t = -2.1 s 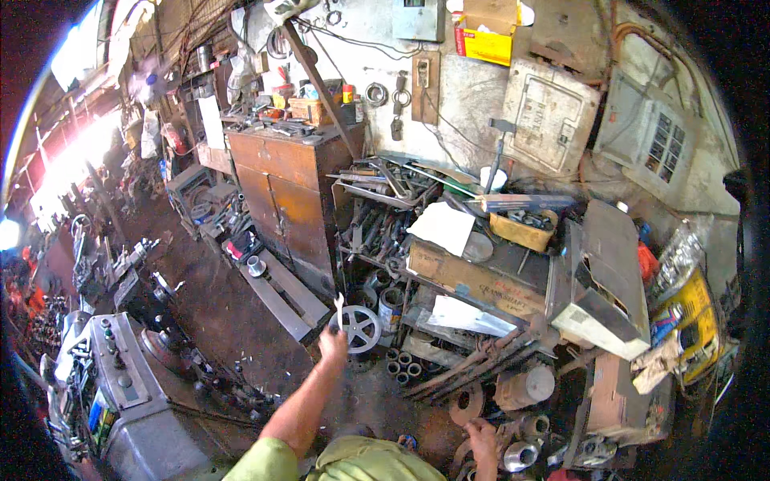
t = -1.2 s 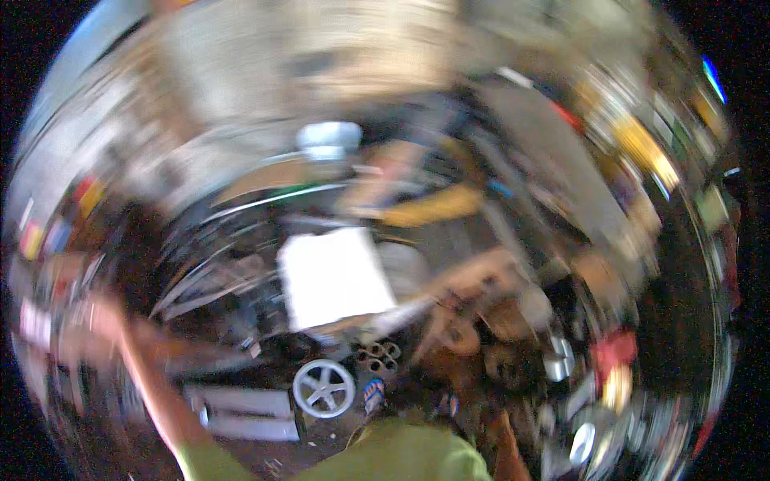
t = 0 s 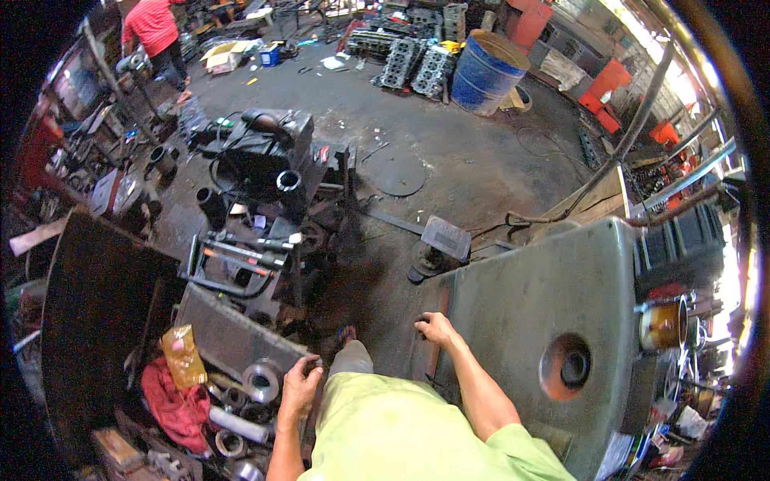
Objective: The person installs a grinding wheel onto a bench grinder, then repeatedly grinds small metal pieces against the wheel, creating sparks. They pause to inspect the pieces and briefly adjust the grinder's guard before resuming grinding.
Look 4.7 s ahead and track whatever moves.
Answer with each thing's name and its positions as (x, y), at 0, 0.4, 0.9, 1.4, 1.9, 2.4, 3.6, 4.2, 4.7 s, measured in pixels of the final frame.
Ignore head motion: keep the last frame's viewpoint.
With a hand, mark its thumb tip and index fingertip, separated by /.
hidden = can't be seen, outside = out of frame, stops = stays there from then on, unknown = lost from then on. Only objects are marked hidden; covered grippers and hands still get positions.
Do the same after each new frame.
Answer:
left hand: (317, 369)/(314, 357) (326, 251)/(325, 246) (362, 144)/(360, 145) (357, 99)/(352, 103) (344, 49)/(339, 54) (327, 98)/(331, 101) (178, 43)/(179, 45) (144, 73)/(146, 72) (155, 53)/(158, 53)
right hand: (416, 324)/(418, 321) (434, 268)/(439, 274) (429, 262)/(431, 273) (456, 132)/(457, 137) (411, 89)/(415, 94) (356, 45)/(358, 46) (248, 32)/(249, 34) (219, 34)/(220, 35) (164, 48)/(165, 50)

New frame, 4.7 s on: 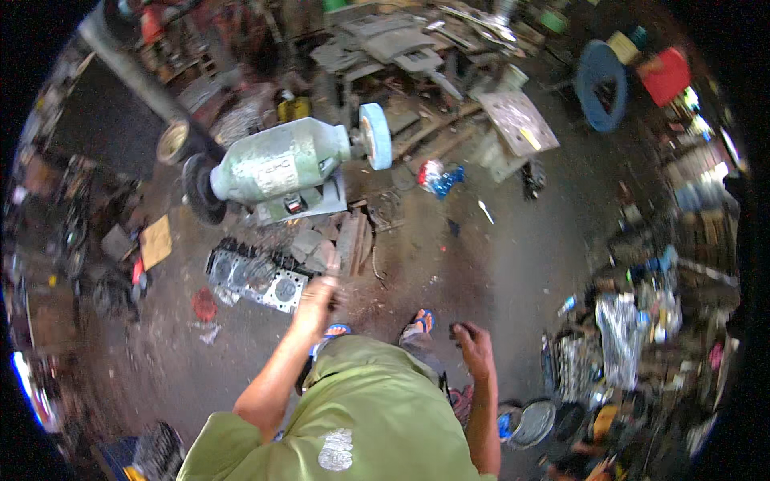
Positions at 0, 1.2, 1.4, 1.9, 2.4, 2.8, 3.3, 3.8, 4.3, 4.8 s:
small metal tool bit: hidden (426, 196) (412, 191) (407, 190) (394, 187) (391, 187) (387, 185) stops
left hand: (334, 277)/(339, 288) (317, 212)/(290, 219) (317, 209)/(288, 216) (409, 196)/(403, 195) (395, 191)/(390, 190) (392, 189)/(394, 187) (389, 191)/(391, 189) (386, 191)/(388, 190) stops
right hand: (455, 335)/(454, 331) (427, 204)/(424, 207) (419, 198)/(416, 200) (420, 186)/(415, 193) (404, 183)/(401, 190) (400, 183)/(395, 188) (397, 180)/(391, 188) stops

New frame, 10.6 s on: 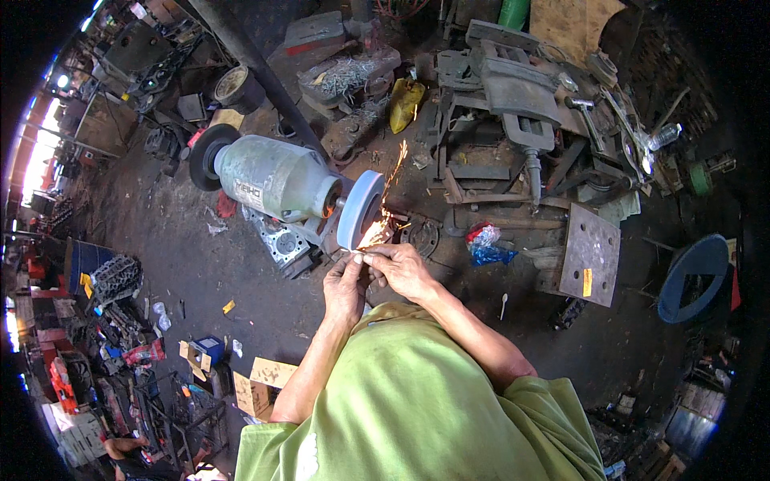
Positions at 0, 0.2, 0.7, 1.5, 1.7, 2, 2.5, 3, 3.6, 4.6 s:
small metal tool bit: (360, 253) (359, 246) (361, 248) (362, 248) (362, 247) (365, 268) (331, 283) (254, 291) (172, 117) hidden
left hand: (357, 257)/(365, 255) (355, 251)/(364, 249) (358, 251)/(367, 251) (360, 253)/(368, 251) (358, 253)/(368, 251) (360, 279)/(370, 279) (333, 286)/(338, 284) (253, 289)/(253, 286) (169, 124)/(169, 120) (238, 76)/(242, 71)
right hand: (368, 258)/(360, 258) (365, 254)/(358, 252) (369, 252)/(360, 251) (370, 252)/(362, 251) (369, 252)/(361, 252) (376, 278)/(366, 277) (376, 290)/(376, 271) (448, 307)/(449, 308) (441, 331)/(441, 330) (386, 361)/(388, 364)

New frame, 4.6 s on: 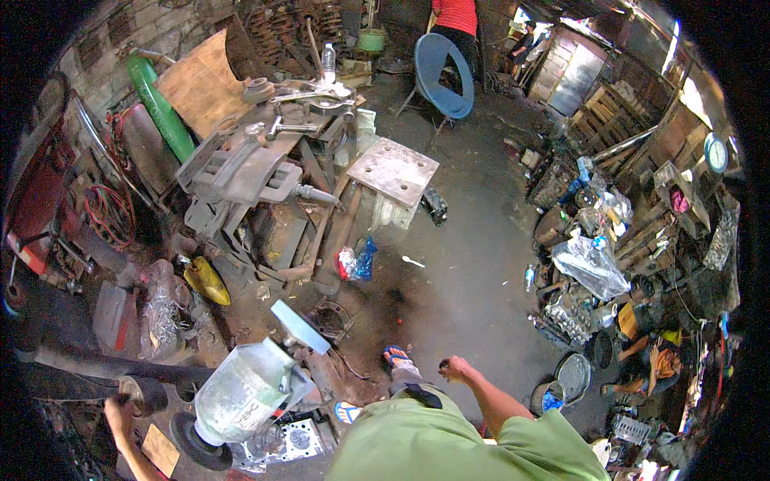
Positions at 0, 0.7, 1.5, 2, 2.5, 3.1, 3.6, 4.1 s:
small metal tool bit: hidden hidden (351, 356) (331, 355) stops
left hand: (127, 398)/(124, 392) (354, 439)/(354, 440) (355, 361)/(351, 357) (335, 361)/(332, 359) stops
right hand: (439, 371)/(442, 370) (376, 350)/(370, 350) (366, 355)/(360, 356) (339, 350)/(338, 350) (335, 348)/(332, 354) stops

